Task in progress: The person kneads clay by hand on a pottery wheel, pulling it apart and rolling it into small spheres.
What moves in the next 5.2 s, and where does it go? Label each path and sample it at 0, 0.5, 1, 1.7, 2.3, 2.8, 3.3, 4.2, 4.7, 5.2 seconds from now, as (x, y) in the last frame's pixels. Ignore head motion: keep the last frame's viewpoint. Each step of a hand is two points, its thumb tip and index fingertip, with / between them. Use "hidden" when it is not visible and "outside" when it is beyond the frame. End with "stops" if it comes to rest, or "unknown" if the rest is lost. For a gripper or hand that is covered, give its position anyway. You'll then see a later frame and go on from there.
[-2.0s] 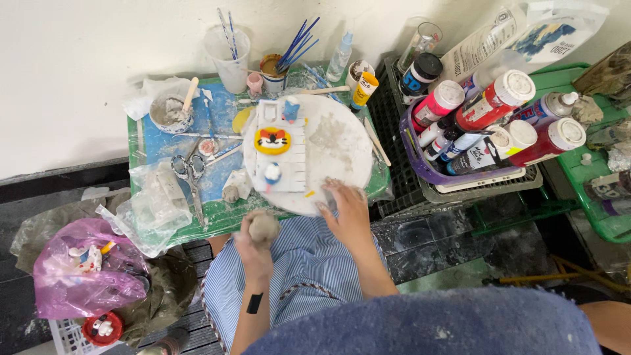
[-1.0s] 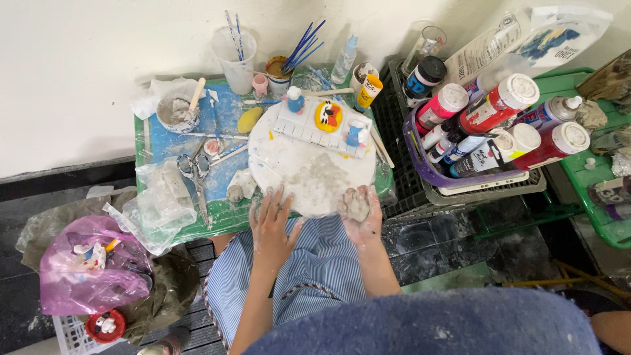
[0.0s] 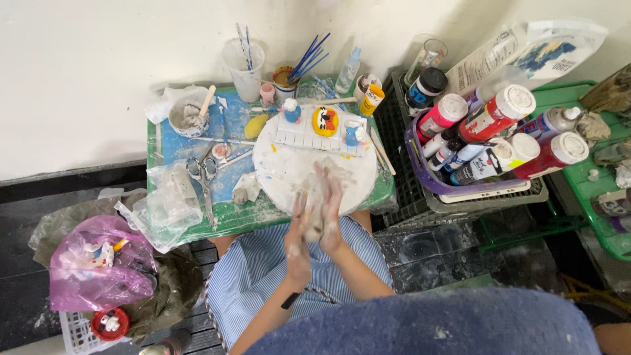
large grey clay lump: (313, 223) (313, 223) (319, 221) (336, 199) (303, 211) (311, 218) (305, 214) (290, 201) (337, 211) (283, 209)
left hand: (292, 243)/(310, 204) (284, 238)/(290, 194) (310, 226)/(301, 179) (334, 218)/(319, 172) (318, 195)/(293, 147) (299, 185)/(301, 143) (293, 185)/(288, 151) (295, 194)/(296, 181) (335, 226)/(306, 178) (265, 191)/(280, 195)
right hand: (328, 227)/(335, 174) (323, 248)/(325, 179) (345, 231)/(332, 177) (342, 164)/(346, 129) (323, 234)/(328, 179) (316, 279)/(331, 202) (316, 256)/(326, 202) (333, 215)/(345, 197) (352, 188)/(338, 195) (313, 223)/(316, 206)

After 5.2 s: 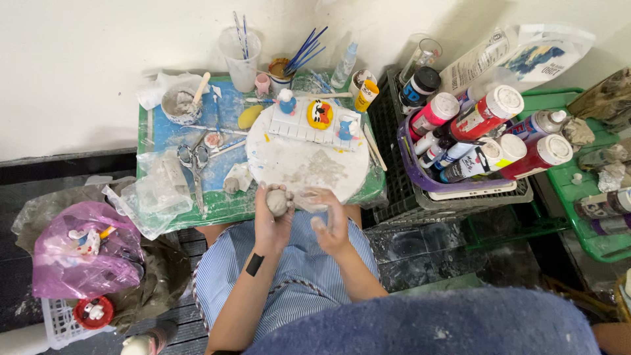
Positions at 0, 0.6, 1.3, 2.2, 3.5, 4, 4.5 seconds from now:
large grey clay lump: (278, 202) (323, 185) (289, 204) (356, 180) (320, 173) (310, 167) (294, 168)
left hand: (261, 183)/(276, 187) (308, 214)/(306, 180) (268, 185)/(292, 180) (285, 188)/(279, 167) (311, 200)/(304, 174) (323, 208)/(297, 173) (316, 201)/(292, 169)
right hand: (310, 216)/(312, 199) (319, 193)/(326, 174) (320, 219)/(318, 181) (343, 174)/(354, 164) (316, 184)/(314, 154) (300, 158)/(301, 150) (296, 169)/(289, 152)

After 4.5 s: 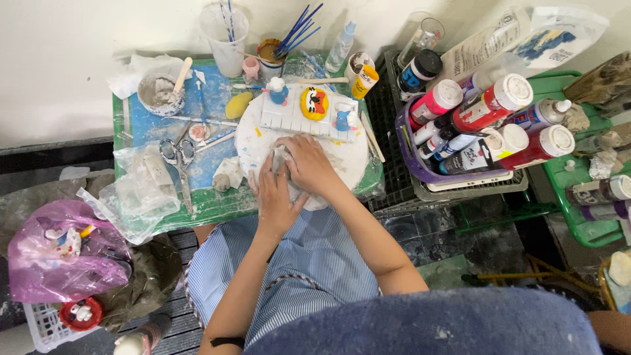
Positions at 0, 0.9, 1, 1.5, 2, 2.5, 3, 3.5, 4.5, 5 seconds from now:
large grey clay lump: (286, 160) (309, 169) (315, 170) (342, 181) (308, 177) (319, 179) (324, 185) (318, 187) (322, 188) (307, 189)
left hand: (310, 193)/(283, 161) (310, 190)/(297, 162) (314, 191)/(303, 162) (317, 198)/(308, 173) (314, 191)/(303, 165) (326, 194)/(308, 170) (332, 202)/(313, 183) (314, 195)/(317, 184) (320, 200)/(314, 184) (298, 200)/(296, 183)
right hand: (288, 161)/(280, 143) (311, 178)/(315, 149) (307, 183)/(312, 155) (362, 158)/(342, 172) (335, 181)/(337, 156) (332, 184)/(322, 164) (333, 180)/(323, 171) (338, 197)/(325, 161) (325, 193)/(316, 176) (325, 199)/(322, 162)

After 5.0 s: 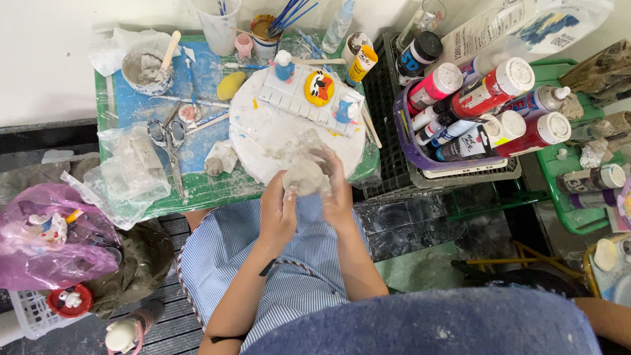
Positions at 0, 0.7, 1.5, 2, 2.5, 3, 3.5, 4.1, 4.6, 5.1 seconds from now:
large grey clay lump: (304, 178) (316, 189) (303, 187) (272, 181) (307, 188) (307, 190) (284, 182) (331, 185) (281, 187) (323, 184)
left hand: (294, 191)/(291, 172) (330, 217)/(309, 176) (310, 203)/(316, 191) (270, 191)/(276, 166) (314, 210)/(300, 166) (314, 204)/(304, 171) (302, 196)/(270, 161) (294, 203)/(260, 165) (281, 189)/(274, 168) (321, 199)/(312, 167)
right hand: (323, 190)/(319, 151) (347, 183)/(315, 175) (298, 205)/(309, 191) (351, 200)/(333, 178) (312, 209)/(320, 166) (306, 195)/(311, 171) (327, 182)/(308, 161) (353, 164)/(339, 176) (298, 195)/(300, 166) (327, 188)/(329, 166)

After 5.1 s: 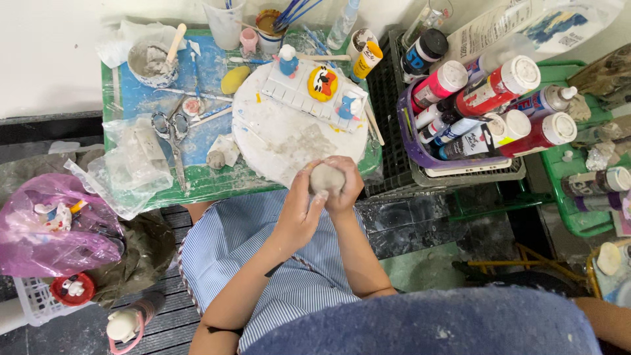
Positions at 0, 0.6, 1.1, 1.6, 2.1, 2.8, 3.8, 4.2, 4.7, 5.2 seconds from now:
large grey clay lump: (326, 180) (321, 185) (254, 188) (257, 124) (265, 129) stops
small grey clay ball: hidden hidden (403, 167) (377, 153) (311, 189) (308, 183) (321, 187) (324, 190) (312, 183) (320, 192)
left hand: (324, 195)/(315, 163) (330, 200)/(317, 172) (269, 193)/(244, 171) (273, 133)/(249, 101) (293, 186)/(291, 131) (287, 162)/(289, 133) (323, 178)/(319, 125) (324, 188)/(307, 145) (295, 175)/(293, 134) (307, 184)/(328, 150)
right hand: (330, 184)/(333, 162) (339, 170)/(330, 172) (422, 154)/(409, 152) (400, 151)/(382, 135) (346, 206)/(335, 150) (351, 197)/(348, 138) (354, 173)/(343, 138) (355, 196)/(347, 133) (348, 204)/(346, 137) (354, 211)/(362, 143)

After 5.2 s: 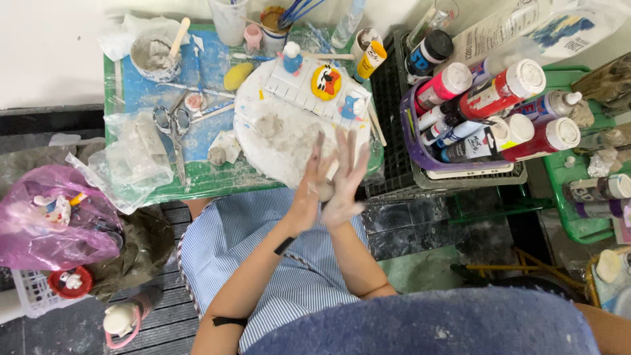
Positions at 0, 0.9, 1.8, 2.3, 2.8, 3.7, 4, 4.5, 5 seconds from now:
small grey clay ball: (324, 190) (312, 178) (309, 187) (311, 186) (330, 184) (323, 186) (301, 190) (296, 194) (302, 198)
left hand: (312, 182)/(333, 148) (305, 144)/(302, 108) (311, 176)/(303, 113) (277, 158)/(292, 108) (308, 204)/(325, 152) (317, 185)/(308, 138) (270, 153)/(280, 111) (244, 178)/(258, 120) (252, 201)/(274, 135)
right hand: (359, 211)/(368, 142) (348, 223)/(354, 154) (336, 186)/(330, 144) (329, 247)/(329, 170) (360, 178)/(344, 121) (362, 195)/(357, 128) (330, 251)/(333, 170) (305, 235)/(322, 171) (309, 235)/(326, 168)

